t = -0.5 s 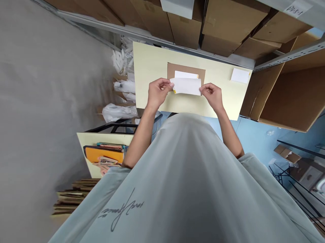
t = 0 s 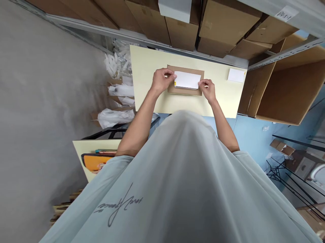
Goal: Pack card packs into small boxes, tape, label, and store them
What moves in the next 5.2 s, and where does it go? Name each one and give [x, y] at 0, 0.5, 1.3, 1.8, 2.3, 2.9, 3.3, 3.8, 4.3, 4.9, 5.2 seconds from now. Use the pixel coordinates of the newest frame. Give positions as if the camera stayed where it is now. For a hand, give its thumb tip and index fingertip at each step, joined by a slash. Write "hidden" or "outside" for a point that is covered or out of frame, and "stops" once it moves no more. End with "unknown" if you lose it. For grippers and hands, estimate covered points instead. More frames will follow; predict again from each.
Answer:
white adhesive label: [187, 80] [186, 82] [185, 82] [185, 83] [185, 81] [186, 82] [185, 82] hidden hidden [250, 106] [278, 116]
small taped cardboard box: [186, 80] [186, 80] [186, 80] [186, 80] [186, 80] [186, 80] [185, 81] [190, 87] [194, 103] [246, 114] [275, 122]
left hand: [176, 78]/[172, 75] [175, 80]/[173, 79] [174, 80]/[173, 79] [177, 80]/[173, 74] [184, 85]/[181, 74] [180, 84]/[178, 74] [173, 92]/[162, 83] [172, 86]/[173, 82] [180, 98]/[180, 97] [239, 108]/[236, 102] [273, 118]/[270, 113]
right hand: [195, 81]/[199, 84] [195, 81]/[197, 85] [195, 82]/[196, 85] [198, 81]/[198, 84] [189, 83]/[192, 74] [194, 85]/[195, 76] [199, 93]/[206, 88] [207, 92]/[206, 90] [206, 109]/[205, 114] [243, 127]/[253, 118] [257, 133]/[279, 130]

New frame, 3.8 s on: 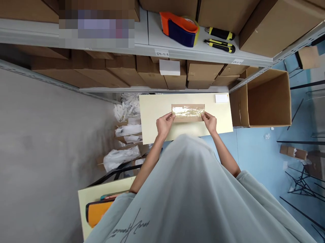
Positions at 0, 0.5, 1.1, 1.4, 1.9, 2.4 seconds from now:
white adhesive label: hidden hidden [241, 116] [267, 119] [286, 109] hidden
small taped cardboard box: [188, 113] [194, 125] [242, 123] [269, 124] [287, 111] [275, 100]
left hand: [174, 115]/[174, 112] [182, 124]/[182, 123] [232, 119]/[227, 116] [262, 121]/[258, 118] [280, 108]/[274, 107] [271, 97]/[268, 96]
right hand: [202, 114]/[201, 113] [205, 127]/[205, 132] [242, 135]/[248, 126] [257, 138]/[274, 130] [277, 124]/[294, 117] [272, 111]/[276, 101]

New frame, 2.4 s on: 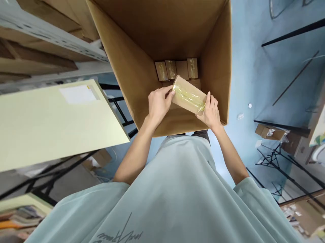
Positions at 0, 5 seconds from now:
small taped cardboard box: [189, 96] [179, 90]
left hand: [176, 92]/[175, 88] [174, 95]/[174, 97]
right hand: [198, 113]/[206, 93] [179, 99]/[186, 94]

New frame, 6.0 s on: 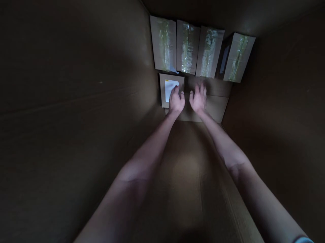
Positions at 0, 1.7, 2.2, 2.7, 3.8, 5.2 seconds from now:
small taped cardboard box: [209, 52] hidden [216, 57] [216, 57] hidden hidden
left hand: [184, 91]/[181, 85] [193, 75]/[186, 67] [193, 133]/[192, 131] outside unknown

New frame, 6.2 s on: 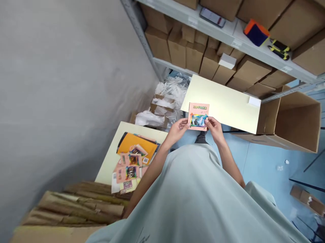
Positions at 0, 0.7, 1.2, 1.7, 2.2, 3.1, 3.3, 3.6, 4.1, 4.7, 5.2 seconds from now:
pink card pack: [198, 117] [233, 91] [233, 88] [230, 82] [229, 84] [240, 76] [236, 79] [208, 87] [198, 84] [196, 82] [196, 82]
left hand: [191, 124]/[190, 121] [230, 89]/[223, 92] [227, 83]/[228, 84] [224, 81]/[221, 78] [225, 78]/[221, 84] [241, 88]/[246, 88] [236, 83]/[238, 79] [201, 89]/[201, 89] [193, 89]/[194, 86] [185, 107]/[185, 104] [164, 119]/[162, 116]
right hand: [205, 119]/[203, 121] [241, 93]/[235, 97] [242, 88]/[237, 88] [239, 83]/[235, 81] [239, 80]/[233, 89] unknown

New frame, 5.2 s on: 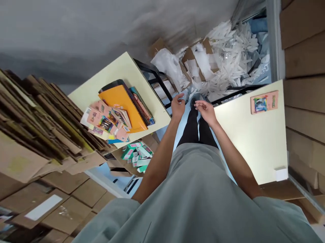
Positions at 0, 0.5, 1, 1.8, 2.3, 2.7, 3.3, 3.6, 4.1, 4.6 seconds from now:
white foam wrap sheet: [169, 68] [169, 68] [168, 72] [180, 70] [195, 68] [181, 82] [211, 80] [240, 119] [250, 140] [236, 135]
left hand: [183, 101]/[184, 95] [175, 81]/[173, 76] [170, 81]/[168, 79] [181, 94]/[188, 92] [182, 83]/[182, 83] [168, 71]/[168, 73] unknown
right hand: [194, 104]/[194, 103] [177, 80]/[179, 81] [170, 73]/[173, 74] [183, 62]/[185, 74] [191, 53]/[192, 68] [175, 62]/[180, 73] [222, 79]/[213, 91] [290, 159]/[271, 148] [277, 189]/[269, 181] [252, 167]/[247, 168]

